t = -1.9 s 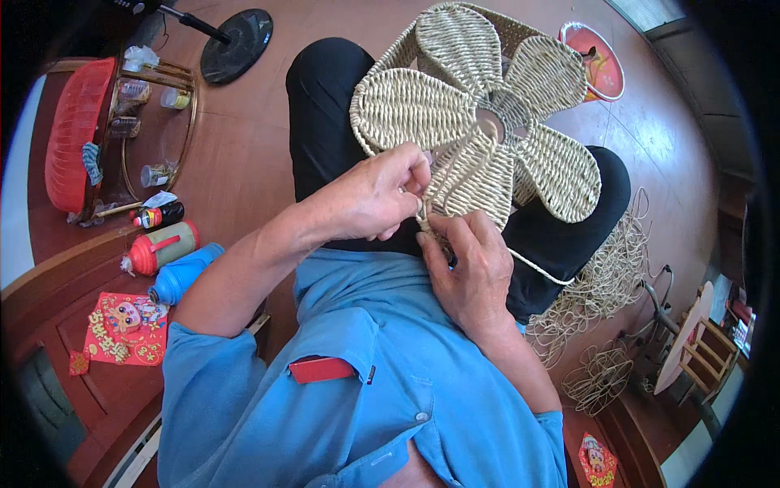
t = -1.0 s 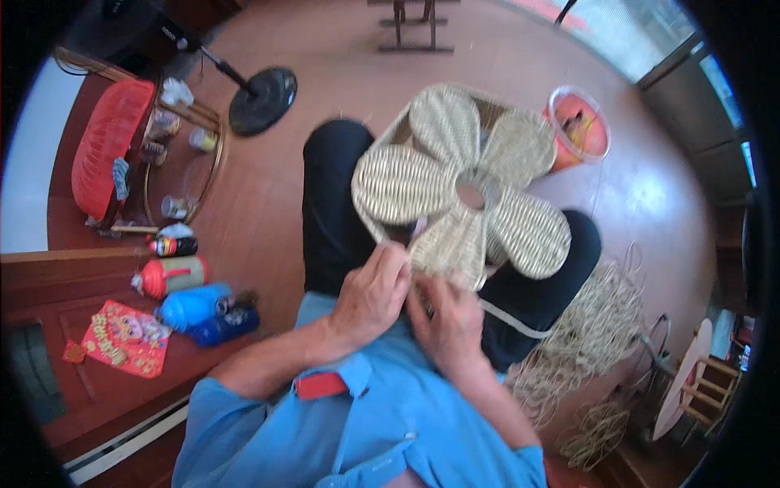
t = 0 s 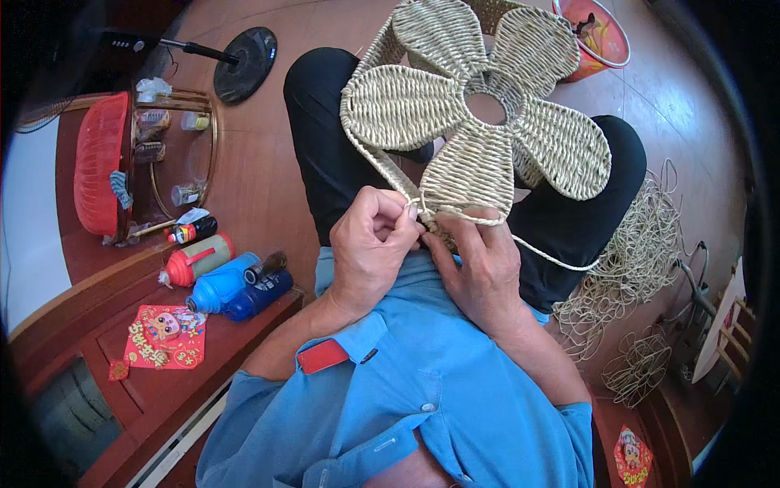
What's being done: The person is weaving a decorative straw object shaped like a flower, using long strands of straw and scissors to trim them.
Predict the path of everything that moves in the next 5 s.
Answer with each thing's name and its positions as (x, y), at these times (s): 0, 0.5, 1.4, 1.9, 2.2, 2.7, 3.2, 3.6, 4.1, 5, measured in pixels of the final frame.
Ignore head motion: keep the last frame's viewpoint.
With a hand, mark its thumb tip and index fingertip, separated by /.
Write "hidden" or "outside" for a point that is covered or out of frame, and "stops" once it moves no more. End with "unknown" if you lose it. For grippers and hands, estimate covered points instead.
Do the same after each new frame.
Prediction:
long straw strand: (500, 220) (356, 193) (388, 197) (250, 127) (306, 81) (240, 217) (388, 207) (403, 156) (328, 199) (336, 187)
left hand: (414, 207)/(405, 207) (280, 175)/(303, 168) (378, 197)/(370, 185) (205, 132)/(199, 129) (377, 188)/(367, 173) (190, 132)/(197, 144) (384, 221)/(381, 207) (417, 205)/(426, 193) (419, 213)/(433, 200) (429, 200)/(442, 191)
right hand: (435, 241)/(443, 216) (439, 246)/(444, 240) (437, 241)/(446, 233) (436, 238)/(445, 235) (436, 238)/(446, 234) (467, 256)/(473, 251) (465, 238)/(454, 215) (441, 206)/(436, 189) (437, 210)/(431, 190) (448, 203)/(439, 184)

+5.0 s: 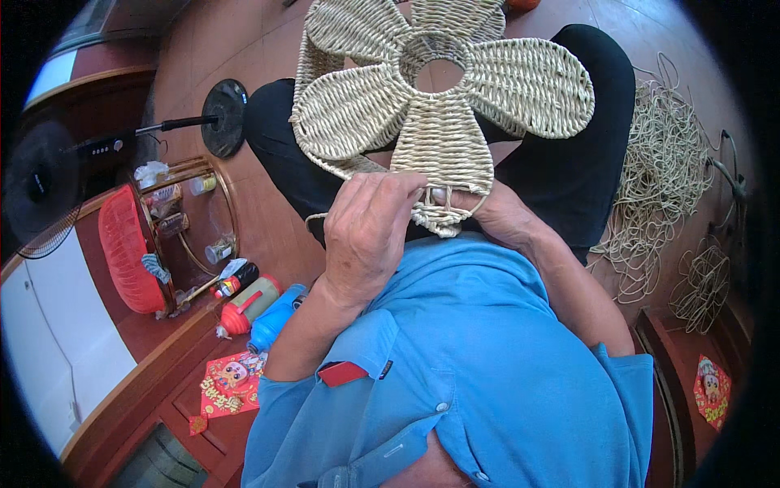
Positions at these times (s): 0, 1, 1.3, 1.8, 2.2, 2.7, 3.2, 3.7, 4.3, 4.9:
long straw strand: (313, 217) (328, 212) (331, 212) (333, 216) (340, 214) (346, 204) (343, 210) (504, 197) (612, 207) (544, 213)
left hand: (411, 195)/(415, 182) (428, 211)/(435, 194) (433, 210)/(437, 195) (428, 213)/(428, 205) (458, 214)/(462, 198) (467, 222)/(467, 208) (445, 216)/(447, 194) (477, 221)/(482, 206) (483, 222)/(489, 211) (460, 201)/(453, 192)
right hand: (437, 188)/(427, 169) (456, 192)/(439, 180) (456, 191)/(440, 177) (471, 206)/(454, 193) (481, 209)/(463, 199) (482, 206)/(462, 195) (478, 199)/(459, 197) (519, 199)/(499, 198) (691, 228)/(694, 225) (655, 231)/(650, 215)

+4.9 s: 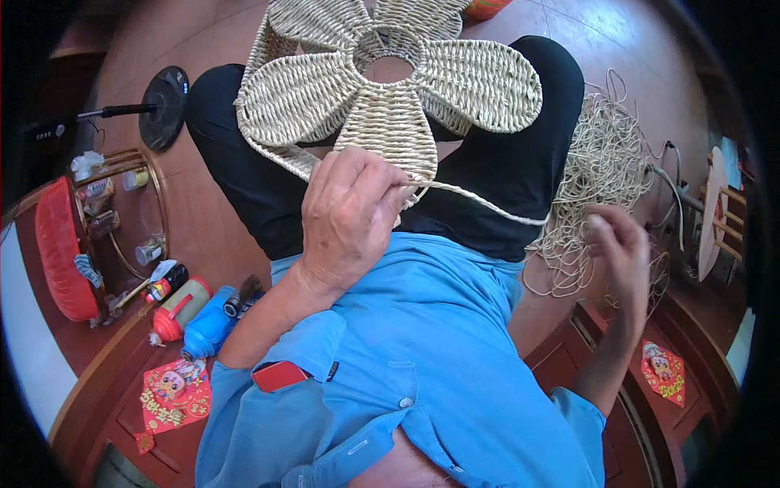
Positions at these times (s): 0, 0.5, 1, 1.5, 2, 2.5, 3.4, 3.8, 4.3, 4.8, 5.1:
long straw strand: (487, 204) (501, 214) (488, 203) (486, 192) (538, 217) (505, 193) (478, 225) (479, 201) (475, 201) (474, 190) (476, 189)
left hand: (402, 191)/(397, 182) (395, 180)/(384, 174) (390, 184)/(386, 170) (397, 181)/(391, 169) (437, 206)/(438, 197) (405, 194)/(398, 189) (387, 186)/(396, 175) (360, 181)/(361, 170) (375, 194)/(370, 182) (365, 201)/(367, 194) (381, 198)/(388, 186)
right hand: (594, 224)/(589, 210) (425, 224)/(435, 209) (405, 195)/(410, 171) (416, 200)/(420, 178) (607, 239)/(609, 230) (636, 236)/(640, 220) (412, 190)/(401, 179) (406, 187)/(395, 188) (407, 187)/(394, 182) (413, 191)/(401, 170) (412, 191)/(405, 160)

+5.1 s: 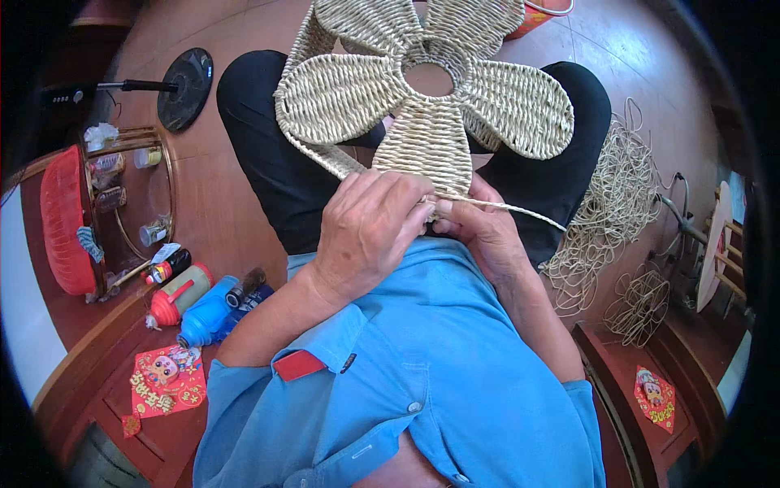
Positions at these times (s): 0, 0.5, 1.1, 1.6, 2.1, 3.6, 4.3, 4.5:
long straw strand: (506, 206) (491, 201) (370, 146) (427, 63) (435, 76) (345, 178) (222, 207) (218, 204)
left hand: (412, 204)/(423, 193) (382, 191)/(378, 179) (253, 79)/(255, 71) (361, 177)/(354, 157) (374, 186)/(368, 176) (311, 190)/(312, 181) (112, 206)/(121, 208) (103, 203)/(113, 205)
right hand: (443, 200)/(436, 170) (442, 229)/(468, 242) (400, 222)/(393, 196) (396, 221)/(395, 195) (396, 220)/(399, 193) (397, 222)/(409, 204) (354, 211)/(361, 209) (354, 211)/(361, 210)

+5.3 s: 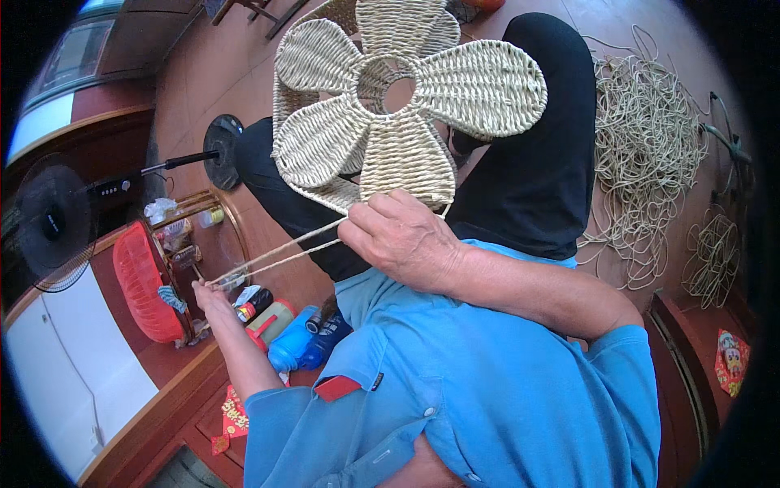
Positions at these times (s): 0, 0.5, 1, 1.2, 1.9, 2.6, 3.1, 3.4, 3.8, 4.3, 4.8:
flower-shaped woven straw basket: (400, 112) (391, 117) (388, 119) (388, 118) (383, 119) (387, 105) (382, 101) (375, 105) (379, 114) (397, 114) (398, 114)
long straw strand: (274, 255) (296, 182) (300, 179) (304, 177) (310, 195) (324, 192) (354, 283) (325, 230) (270, 252) (288, 234) (288, 230)
left hand: (191, 279)/(201, 276) (239, 235)/(243, 230) (362, 215)/(356, 203) (380, 229)/(383, 210) (355, 217)/(360, 191) (380, 205)/(395, 176) (378, 222)/(368, 213) (364, 223)/(365, 211) (194, 255)/(199, 260) (179, 235)/(177, 225) (383, 230)/(393, 204)
right hand: (366, 245)/(362, 237) (390, 199)/(404, 195) (391, 193)/(404, 189) (394, 194)/(405, 189) (404, 206)/(402, 199) (409, 211)/(403, 204) (408, 210)/(409, 201) (408, 206)/(412, 200) (451, 214)/(461, 214) (451, 228)/(425, 193) (443, 237)/(412, 198)

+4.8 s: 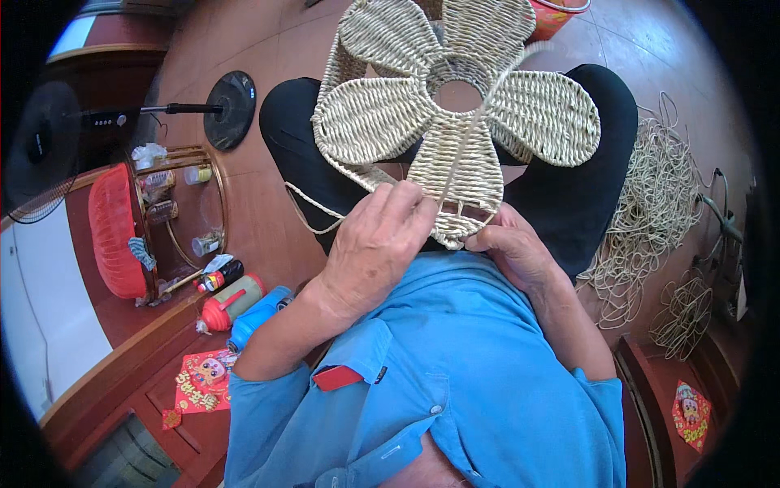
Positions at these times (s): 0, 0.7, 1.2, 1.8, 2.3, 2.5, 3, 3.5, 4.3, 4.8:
long straw strand: (311, 203) (315, 199) (316, 190) (326, 187) (329, 185) (329, 186) (549, 225) (561, 246) (514, 235) (543, 218)
left hand: (413, 225)/(432, 202) (415, 208)/(420, 191) (436, 212)/(446, 200) (460, 219)/(469, 213) (454, 233)/(476, 211) (452, 226)/(472, 210) (370, 144)/(375, 133) (406, 203)/(411, 192) (492, 235)/(498, 225) (455, 211)/(456, 202)
right hand: (472, 245)/(444, 200) (445, 210)/(433, 191) (459, 220)/(442, 195) (473, 221)/(456, 203) (480, 219)/(464, 215) (475, 214)/(460, 214) (631, 252)/(622, 246) (670, 258)/(670, 255) (523, 246)/(526, 240) (484, 222)/(487, 204)

